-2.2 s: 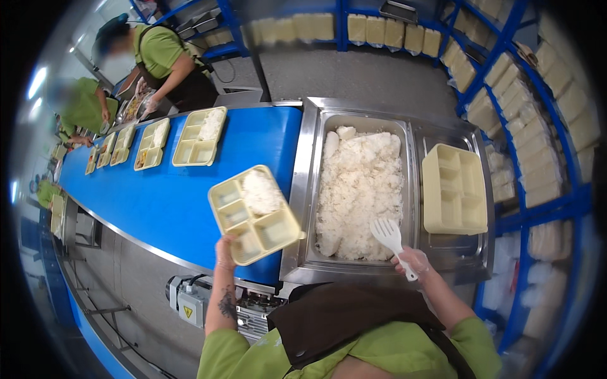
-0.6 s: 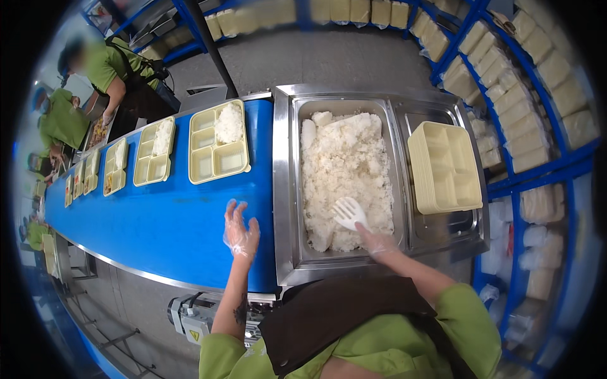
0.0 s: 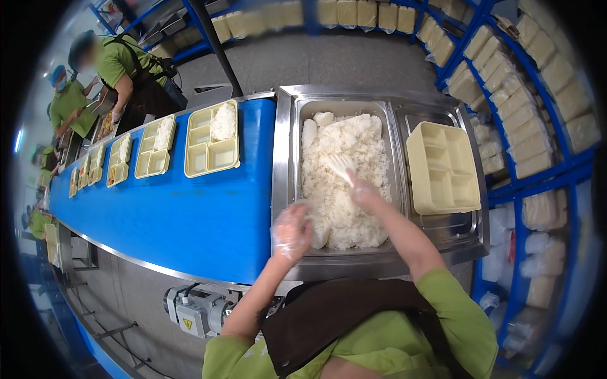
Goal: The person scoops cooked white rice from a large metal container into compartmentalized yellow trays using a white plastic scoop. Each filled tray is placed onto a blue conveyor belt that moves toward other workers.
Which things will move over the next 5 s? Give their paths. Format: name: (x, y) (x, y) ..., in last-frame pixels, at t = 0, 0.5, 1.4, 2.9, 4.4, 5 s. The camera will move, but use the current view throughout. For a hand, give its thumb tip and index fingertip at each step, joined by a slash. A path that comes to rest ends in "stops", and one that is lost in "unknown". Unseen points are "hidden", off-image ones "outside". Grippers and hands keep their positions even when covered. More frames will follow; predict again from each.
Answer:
white plastic rice scoop: (341, 169) (371, 230) hidden (341, 181) (346, 171) (349, 221)
yellow compartment tray: (446, 167) (446, 167) (428, 158) (311, 206) (221, 143) (197, 151)
left hand: (306, 221)/(309, 209) (428, 226)/(445, 206) (373, 201)/(372, 169) (284, 234)/(289, 214) (235, 185)/(224, 171) (304, 235)/(304, 220)
right hand: (356, 195)/(351, 177) (378, 242)/(375, 242) (355, 201)/(352, 205) (362, 197)/(358, 203) (359, 200)/(357, 180) (356, 230)/(354, 234)

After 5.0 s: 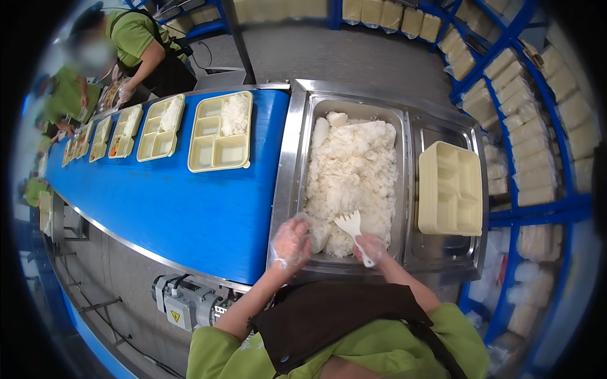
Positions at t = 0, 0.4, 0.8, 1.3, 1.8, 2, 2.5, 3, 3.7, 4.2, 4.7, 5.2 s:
white plastic rice scoop: (352, 227) (346, 197) (363, 202) (363, 203) (369, 200) (367, 195) (356, 178) (342, 183) (348, 186) (352, 187) (360, 190) (350, 182)
yellow compartment tray: (452, 189) (452, 189) (454, 189) (472, 187) (298, 194) (290, 211) (317, 211) (277, 221) (218, 222) (222, 205) (235, 141) (224, 142)
left hand: (306, 238)/(309, 223) (359, 247)/(368, 235) (427, 243)/(440, 228) (459, 212)/(455, 198) (267, 244)/(266, 207) (275, 237)/(272, 207) (298, 230)/(298, 199) (256, 247)/(257, 220) (217, 273)/(207, 269) (217, 239)/(206, 234) (215, 176)/(205, 167) (264, 210)/(256, 193)
right hand: (358, 238)/(354, 241) (347, 205)/(343, 206) (363, 214)/(359, 204) (366, 213)/(360, 209) (371, 208)/(367, 207) (368, 201)/(364, 194) (366, 206)/(363, 195) (361, 206)/(354, 195) (338, 131)/(336, 129) (353, 201)/(356, 192) (365, 205)/(362, 191) (355, 203)/(355, 190)

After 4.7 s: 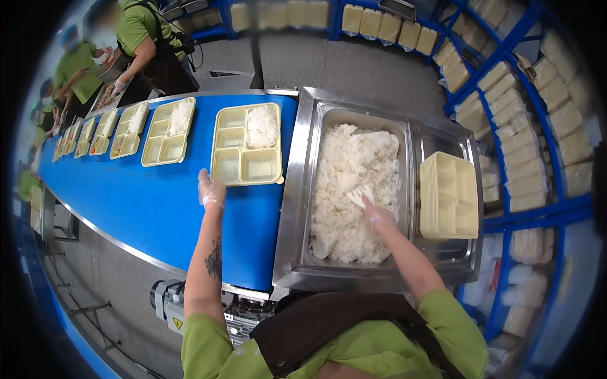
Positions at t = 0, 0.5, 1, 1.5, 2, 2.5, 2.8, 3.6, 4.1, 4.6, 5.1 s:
white plastic rice scoop: (362, 197) (353, 189) (352, 218) (359, 228) (351, 216) (367, 200) (355, 172) (344, 201) (383, 146) (359, 152) (353, 197)
yellow compartment tray: (247, 144) (197, 134) stops
yellow compartment tray: (451, 195) (451, 195) (451, 195) (449, 194) (465, 205) (297, 214) (341, 198) (318, 218) (234, 233) (229, 228) (242, 195)
left hand: (220, 180)/(209, 171) (274, 215)/(267, 197) (406, 239)/(419, 223) (431, 236)/(432, 232) (429, 213)/(428, 202) (274, 240)/(270, 211) (329, 220)/(318, 191) (284, 242)/(285, 212) (204, 259)/(196, 250) (240, 266)/(248, 268) (245, 233)/(249, 231)
right hand: (367, 212)/(364, 198) (359, 209)/(358, 197) (359, 233)/(362, 230) (366, 232)/(364, 242) (347, 206)/(346, 210) (369, 197)/(367, 201) (365, 202)/(369, 181) (365, 220)/(359, 224) (394, 151)/(393, 151) (368, 162)/(368, 157) (367, 221)/(364, 203)

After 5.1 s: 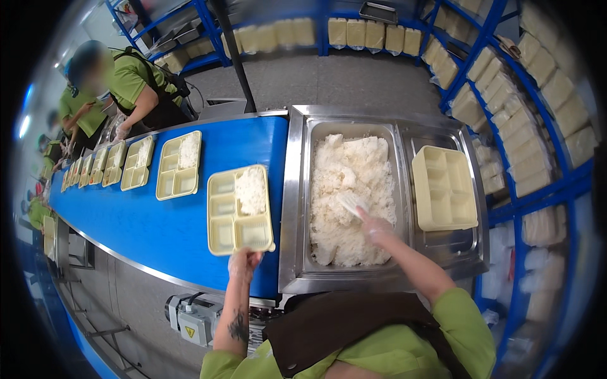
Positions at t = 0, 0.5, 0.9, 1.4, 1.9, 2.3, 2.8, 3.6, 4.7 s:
white plastic rice scoop: (352, 204) (362, 196) (362, 202) (346, 177) (352, 211) (358, 193) (377, 246) (365, 206) (345, 192)
yellow compartment tray: (240, 209) (241, 163) (167, 163) stops
yellow compartment tray: (447, 188) (447, 188) (447, 188) (447, 188) (447, 188) (451, 190) (457, 183) (271, 216) (312, 217)
left hand: (250, 246)/(254, 245) (250, 203)/(255, 205) (293, 227)/(292, 223) (333, 234)/(332, 229) (417, 227)/(430, 208) (431, 232)/(430, 228) (454, 202)/(450, 195) (259, 248)/(260, 227) (290, 238)/(293, 212)
right hand: (368, 225)/(364, 208) (365, 207)/(367, 201) (367, 223)/(366, 211) (358, 190)/(357, 181) (357, 227)/(360, 219) (364, 213)/(362, 200) (388, 252)/(383, 248) (367, 206)/(364, 211) (361, 212)/(356, 216)

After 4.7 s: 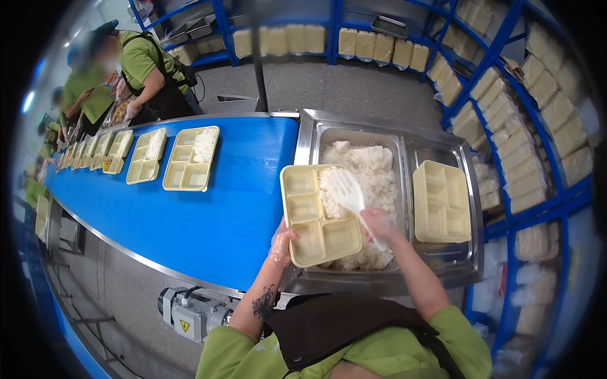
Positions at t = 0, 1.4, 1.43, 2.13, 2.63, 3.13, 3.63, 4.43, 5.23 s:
white plastic rice scoop: (349, 195) (369, 158) (369, 159) (363, 163) (358, 206) (362, 205) (346, 231) (350, 215) (354, 214)
yellow compartment tray: (321, 214) (256, 157) (254, 154) (249, 136) stops
left hand: (295, 236)/(297, 211) (254, 231)/(248, 222) (253, 224)/(248, 215) (255, 230)/(247, 214) (284, 234)/(280, 219) (306, 240)/(305, 224) (319, 238)/(318, 222) (357, 231)/(362, 216) (426, 244)/(424, 241)
right hand: (364, 215)/(358, 219) (386, 165)/(387, 167) (386, 166)/(387, 169) (374, 174)/(373, 164) (363, 222)/(362, 208) (365, 217)/(368, 210) (349, 247)/(353, 237) (357, 235)/(354, 223) (361, 233)/(360, 215)

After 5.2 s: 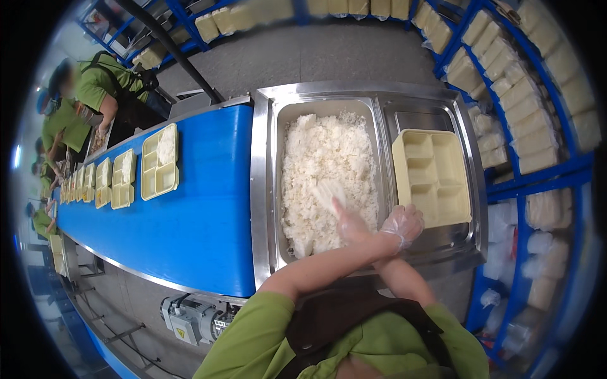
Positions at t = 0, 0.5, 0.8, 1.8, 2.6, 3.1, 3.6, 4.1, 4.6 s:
white plastic rice scoop: (331, 197) (361, 250) (337, 214) (339, 171) (367, 218) (353, 156) (340, 193) (337, 199) (333, 203)
yellow compartment tray: (433, 177) (435, 173) (239, 167) (295, 210) (208, 195) (200, 175) (175, 161) stops
left hand: (415, 229)/(412, 226) (391, 178)/(397, 167) (229, 228)/(226, 195) (286, 227)/(282, 198) (188, 209)/(177, 198) (222, 211)/(217, 205) (239, 206)/(232, 188) (355, 232)/(368, 215) (413, 226)/(415, 223)
right hand: (341, 217)/(338, 196) (362, 249)/(359, 253) (339, 217)/(338, 224) (344, 197)/(345, 185) (370, 236)/(368, 234) (354, 180)/(355, 157) (360, 218)/(350, 198) (362, 241)/(360, 223) (335, 213)/(333, 215)

